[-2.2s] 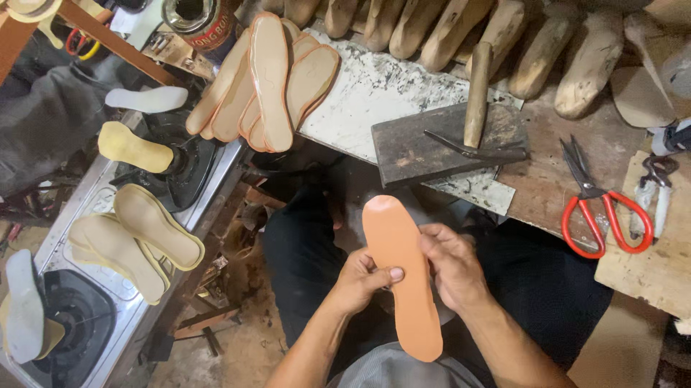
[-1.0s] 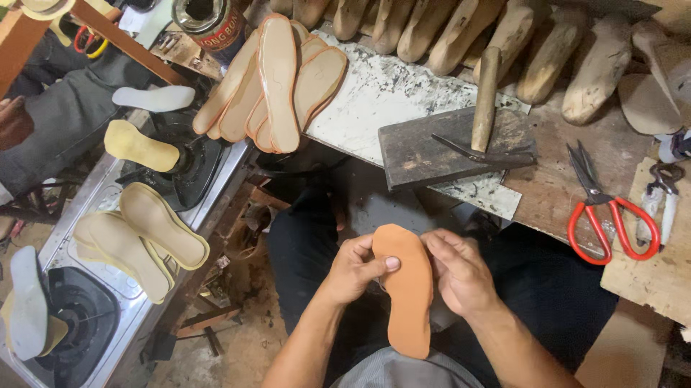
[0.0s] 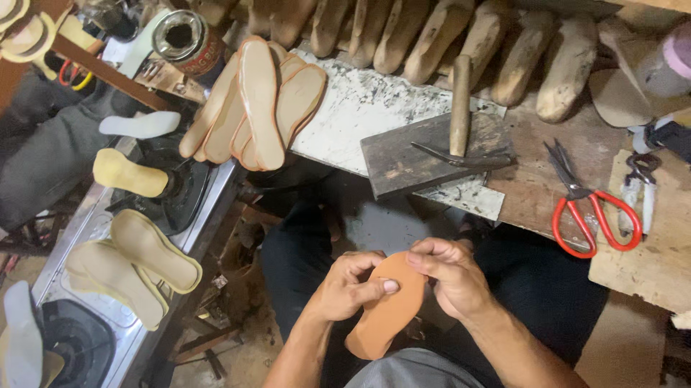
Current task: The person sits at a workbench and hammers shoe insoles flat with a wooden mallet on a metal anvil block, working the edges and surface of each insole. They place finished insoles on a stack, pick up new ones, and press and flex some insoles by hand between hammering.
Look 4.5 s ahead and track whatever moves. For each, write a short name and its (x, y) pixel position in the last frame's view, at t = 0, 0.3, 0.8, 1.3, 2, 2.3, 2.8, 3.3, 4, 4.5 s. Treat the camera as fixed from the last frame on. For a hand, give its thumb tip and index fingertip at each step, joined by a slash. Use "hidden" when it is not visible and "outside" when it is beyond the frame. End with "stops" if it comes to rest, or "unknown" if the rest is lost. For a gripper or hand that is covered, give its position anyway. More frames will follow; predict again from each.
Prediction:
orange insole with beige underside: (389, 304) (394, 302) (399, 301) (391, 307) (395, 292) (404, 306) (399, 309) (397, 309) (394, 293) (384, 266)
left hand: (394, 285)/(395, 280) (393, 281)/(398, 271) (394, 274)/(398, 264) (380, 258)/(381, 274) (406, 308)/(401, 299) (407, 312)/(404, 302) (400, 297)/(407, 285) (394, 288)/(403, 269) (379, 254)/(387, 237) (364, 250)/(369, 231)
right hand: (412, 259)/(410, 259) (427, 253)/(415, 258) (427, 259)/(417, 260) (402, 293)/(407, 283) (415, 288)/(418, 293) (424, 276)/(418, 287) (426, 268)/(416, 272) (425, 269)/(420, 270) (419, 268)/(411, 265) (406, 278)/(406, 272)

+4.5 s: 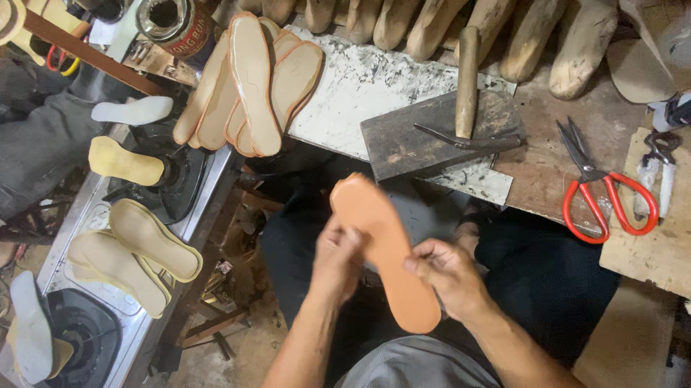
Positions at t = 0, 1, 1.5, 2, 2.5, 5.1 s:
orange insole with beige underside: (387, 252) (366, 228) (345, 221) (365, 249) (361, 254) hidden
left hand: (365, 237)/(371, 217) (389, 262)/(393, 247) (372, 246)/(375, 233) (394, 277)/(397, 254) (393, 282)/(395, 273) unknown
right hand: (409, 264)/(409, 258) (427, 252)/(414, 254) (413, 264)/(409, 254) (411, 276)/(418, 266) (414, 280)/(418, 276) unknown

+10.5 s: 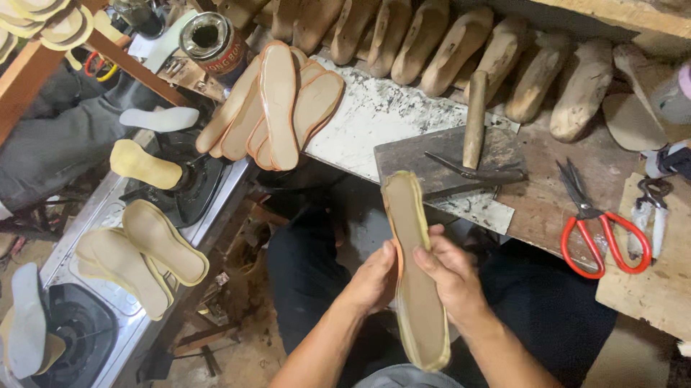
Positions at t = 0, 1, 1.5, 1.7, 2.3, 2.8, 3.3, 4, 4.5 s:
orange insole with beige underside: (416, 272) (372, 236) (382, 246) (385, 251) (354, 231) (361, 237) (359, 239) (411, 298) (422, 277)
left hand: (386, 245)/(428, 240) (381, 264)/(382, 243) (388, 277)/(393, 257) (390, 283)/(396, 263) (367, 251)/(366, 233) (370, 259)/(374, 239) (372, 264)/(373, 242) (386, 271)/(380, 252) outside
right hand: (419, 253)/(412, 248) (417, 266)/(410, 264) (413, 267)/(409, 262) (413, 264)/(410, 263) (416, 262)/(408, 257) (427, 263)/(418, 263) (416, 254)/(410, 261) (452, 266)/(418, 265) (429, 291)/(418, 274)

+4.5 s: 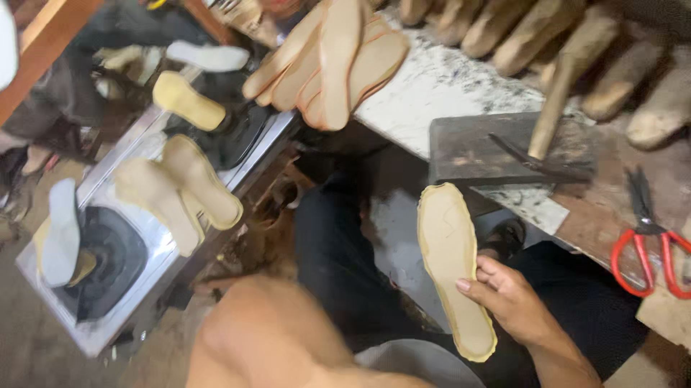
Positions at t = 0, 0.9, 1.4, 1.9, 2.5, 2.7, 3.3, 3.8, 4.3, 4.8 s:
orange insole with beige underside: (455, 269) (433, 246) (441, 162) (481, 156) (486, 160) (485, 160) (495, 184) (488, 197) (484, 208) (481, 209)
wooden-handled hammer: (546, 124) (546, 124) (566, 136) (635, 187) (473, 119) (488, 137) (492, 105) (477, 101) stops
left hand: outside (378, 224)/(380, 216) (390, 182)/(393, 164) (430, 169)/(437, 149) (438, 164)/(438, 153) (435, 164)/(428, 154) (442, 162)/(429, 153) (444, 157)/(428, 150) stops
right hand: (460, 284)/(449, 265) (517, 230)/(523, 224) (533, 165)/(570, 158) (625, 197)/(585, 176) (467, 152)/(492, 128) (481, 172)/(509, 149) (475, 148)/(508, 129) (457, 145)/(487, 130) stops

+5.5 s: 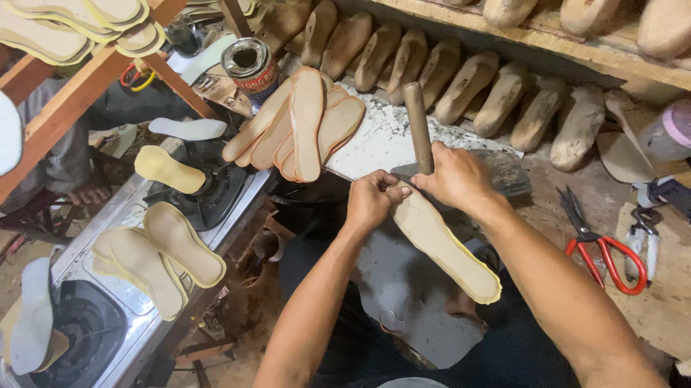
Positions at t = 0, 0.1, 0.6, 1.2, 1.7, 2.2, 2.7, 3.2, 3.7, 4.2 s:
orange insole with beige underside: (445, 242) (443, 244) (429, 254) (395, 254) (380, 248) (374, 231) (370, 221) (379, 236) (397, 246) (396, 246)
wooden-handled hammer: (420, 138) (418, 142) (412, 149) (422, 152) (423, 151) (423, 151) (424, 151) (461, 130) (478, 136) (459, 164)
left hand: (407, 191)/(394, 187) (407, 190)/(394, 188) (407, 192)/(390, 189) (405, 193)/(386, 187) (406, 193)/(388, 187) (404, 195)/(384, 187) (407, 196)/(385, 188) (409, 196)/(382, 192) (410, 196)/(382, 198) (404, 222)/(394, 202)
right hand: (414, 182)/(435, 162) (418, 185)/(435, 165) (416, 187)/(435, 164) (425, 190)/(441, 167) (428, 190)/(444, 165) (428, 188)/(447, 163) (426, 188)/(442, 165) (430, 165)/(454, 166) (440, 166)/(465, 162) (439, 194)/(467, 183)

